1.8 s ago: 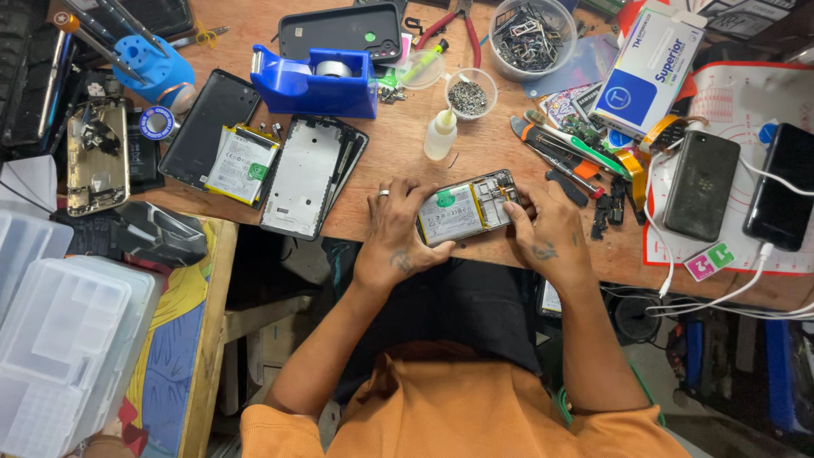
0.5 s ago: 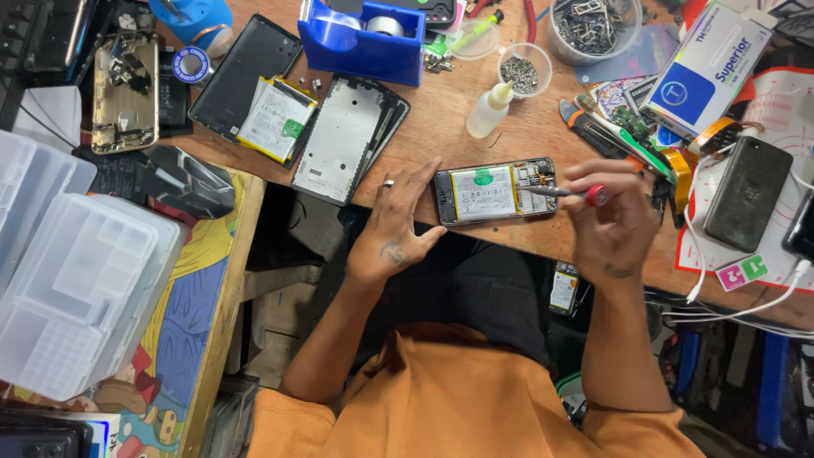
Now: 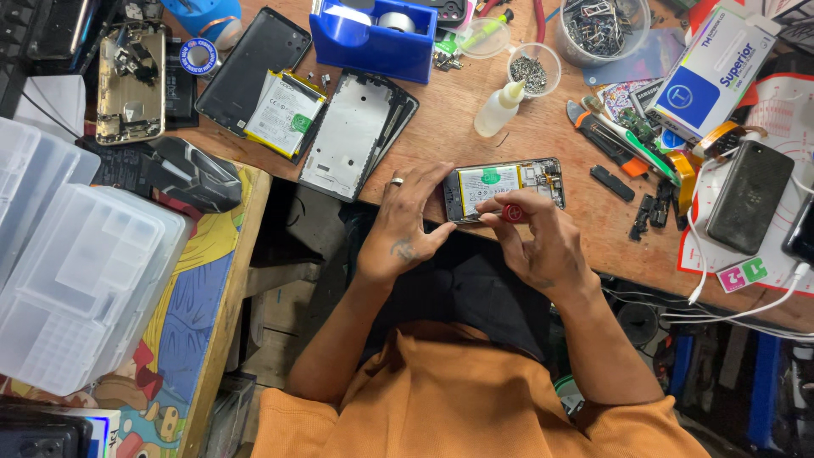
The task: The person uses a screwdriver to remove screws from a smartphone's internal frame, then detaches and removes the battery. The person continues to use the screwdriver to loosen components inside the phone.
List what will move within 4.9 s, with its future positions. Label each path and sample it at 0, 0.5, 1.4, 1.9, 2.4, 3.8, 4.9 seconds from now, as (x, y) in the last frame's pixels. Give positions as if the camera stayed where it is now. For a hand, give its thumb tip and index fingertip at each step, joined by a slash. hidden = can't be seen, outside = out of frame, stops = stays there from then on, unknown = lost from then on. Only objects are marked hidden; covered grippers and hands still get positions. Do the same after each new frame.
red-capped precision screwdriver: (499, 215) (489, 214) (470, 213) (487, 205) (485, 204) (468, 214) (474, 216)
right hand: (490, 217)/(505, 196) (482, 214)/(495, 189) (459, 228)/(468, 202) (476, 216)/(492, 179) (478, 210)/(493, 178) (465, 220)/(469, 195) (460, 232)/(470, 206)

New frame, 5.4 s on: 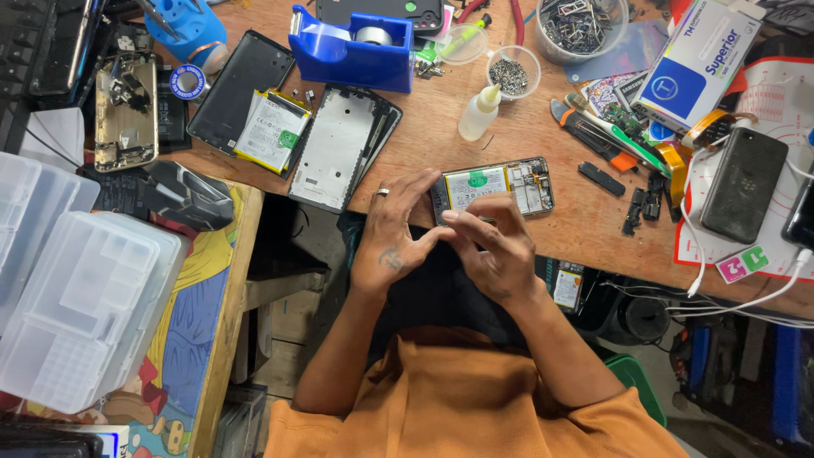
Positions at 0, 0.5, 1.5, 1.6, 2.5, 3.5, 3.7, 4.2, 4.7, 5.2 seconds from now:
red-capped precision screwdriver: (458, 220) (462, 217) (473, 206) (476, 208) (472, 207) (526, 193) (546, 192) (615, 191) (651, 204) (651, 206)
left hand: (451, 234)/(435, 171) (450, 231)/(438, 173) (443, 232)/(443, 185) (444, 233)/(445, 190) (454, 227)/(452, 215) (444, 204)/(433, 207) (427, 189)/(415, 193) (435, 194)/(429, 192) (476, 187)/(461, 185) (471, 165)/(465, 162)
right hand: (444, 232)/(449, 213) (451, 224)/(456, 203) (467, 221)/(482, 182) (467, 215)/(481, 187) (464, 220)/(474, 187) (533, 195)/(571, 164) (550, 193)/(594, 164) (622, 185)/(666, 161) (660, 200)/(683, 187) (660, 199)/(686, 186)

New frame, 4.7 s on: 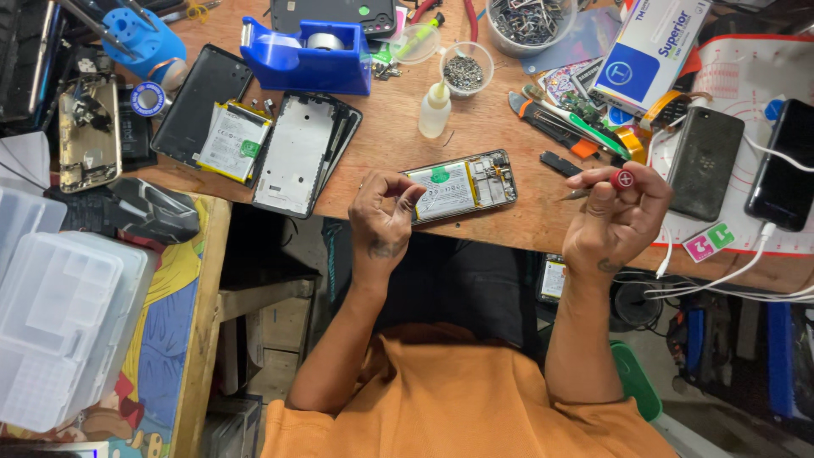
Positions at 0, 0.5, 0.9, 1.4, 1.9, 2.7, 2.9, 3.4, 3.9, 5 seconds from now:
red-capped precision screwdriver: (596, 188) (596, 190) (590, 193) (592, 197) (588, 194) (427, 191) (413, 199) (402, 206) stops
small clear lidded cup of screws: (466, 70) (466, 70) (466, 70) (460, 66) (486, 91) (485, 102) stops
left hand: (425, 186)/(412, 185) (420, 165)/(415, 162) (536, 134)/(536, 131) (498, 95)/(494, 69) (498, 127)/(509, 108) (409, 238)/(385, 173) stops
right hand: (603, 184)/(625, 169) (604, 183)/(628, 168) (589, 188)/(617, 166) (594, 191)/(618, 171) (592, 187)/(616, 160) (432, 187)/(433, 162) (414, 193)/(412, 173) (402, 203)/(391, 183) (391, 219)/(384, 198) (404, 211)/(391, 184)

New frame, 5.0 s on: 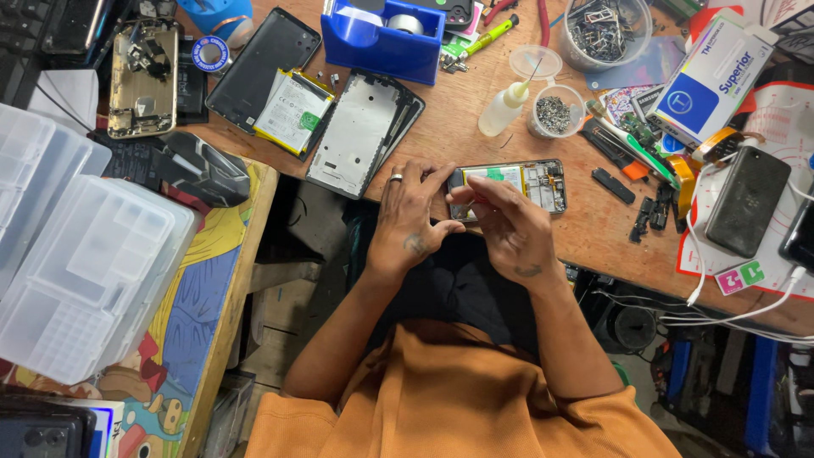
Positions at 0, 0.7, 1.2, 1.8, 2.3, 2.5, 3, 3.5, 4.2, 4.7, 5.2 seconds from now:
red-capped precision screwdriver: (473, 204) (475, 203) (485, 211) (491, 198) (494, 200) (497, 202) (507, 206) (514, 207) (579, 211) (597, 206) (556, 197)
left hand: (463, 232)/(451, 163) (465, 233)/(453, 162) (465, 231)/(451, 163) (460, 235)/(459, 185) (456, 222)/(451, 222) (458, 214)/(450, 213) (455, 220)/(448, 210) (449, 210)/(450, 205) (534, 145)/(531, 148) (472, 162)/(472, 155) (465, 156)/(465, 151)
right hand: (473, 207)/(471, 178) (477, 209)/(479, 177) (462, 211)/(479, 182) (489, 205)/(504, 179) (496, 206)/(513, 180) (494, 209)/(512, 183) (508, 209)/(529, 184) (514, 210)/(535, 186) (573, 215)/(607, 192) (589, 210)/(630, 187) (559, 199)/(592, 177)

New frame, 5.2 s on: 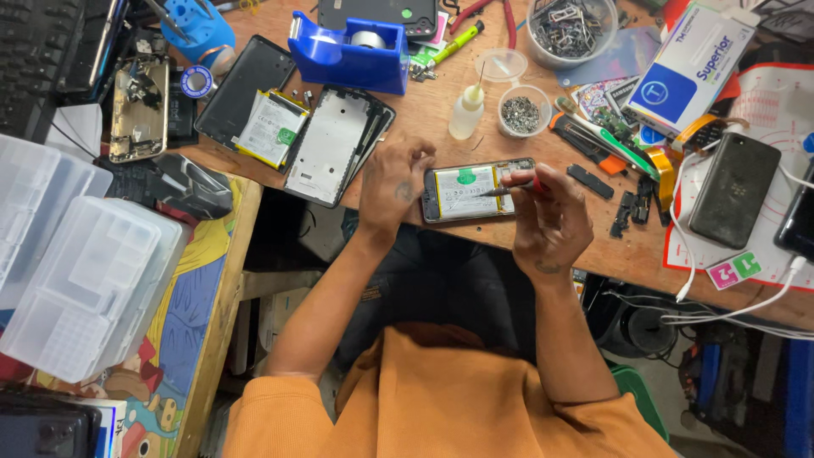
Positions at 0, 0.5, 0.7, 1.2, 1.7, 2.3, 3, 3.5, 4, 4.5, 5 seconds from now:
red-capped precision screwdriver: (509, 190) (538, 188) (539, 187) (544, 189) (557, 191) (535, 190) (451, 187) (432, 183) (438, 184) stops
translucent needle-tip squeeze bottle: (467, 113) (467, 113) (467, 113) (467, 113) (467, 113) (448, 94) stops
left hand: (428, 158)/(429, 152) (426, 144)/(424, 148) (427, 151)/(427, 145) (483, 148)/(472, 151) (526, 121)/(525, 117) (461, 115)/(442, 81) (437, 223)/(421, 160) (436, 221)/(422, 165) stops
right hand: (515, 192)/(539, 167) (537, 189)/(566, 167) (539, 189)/(566, 166) (541, 194)/(569, 169) (556, 198)/(586, 174) (535, 191)/(561, 169) (451, 191)/(460, 161) (421, 194)/(430, 164) (435, 191)/(437, 159) (431, 206)/(441, 164) (438, 187)/(445, 155)

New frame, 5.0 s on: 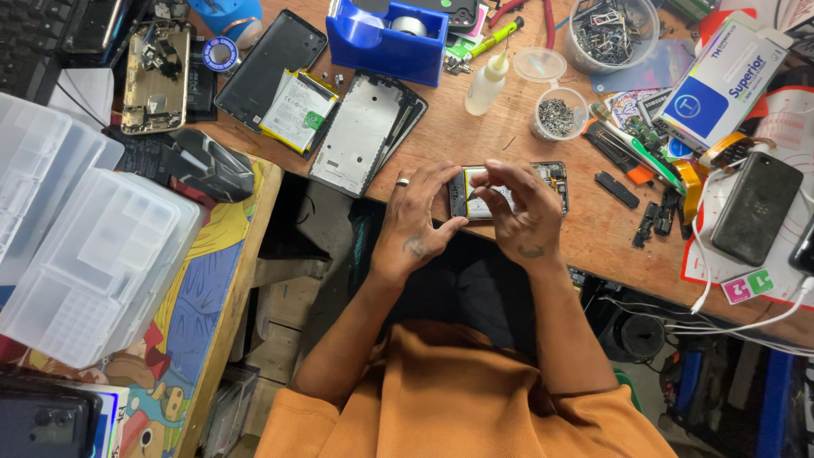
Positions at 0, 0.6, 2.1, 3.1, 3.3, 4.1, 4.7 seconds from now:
opened smartphone with exposed battery: (507, 192) (507, 192) (502, 196) (526, 202) stops
red-capped precision screwdriver: (481, 188) (482, 187) (511, 185) (536, 200) (537, 199) (540, 197) (619, 188)
left hand: (465, 225)/(455, 167) (465, 225)/(457, 167) (466, 210)/(461, 204) (459, 208)/(463, 200) (466, 216)/(468, 204) (473, 208)/(471, 203) (572, 138)/(565, 133)
right hand: (475, 190)/(488, 158) (473, 193)/(495, 162) (503, 193)/(543, 163) (525, 205)/(572, 179) (528, 203)/(575, 179) (532, 199)/(580, 175) (610, 189)/(672, 174)

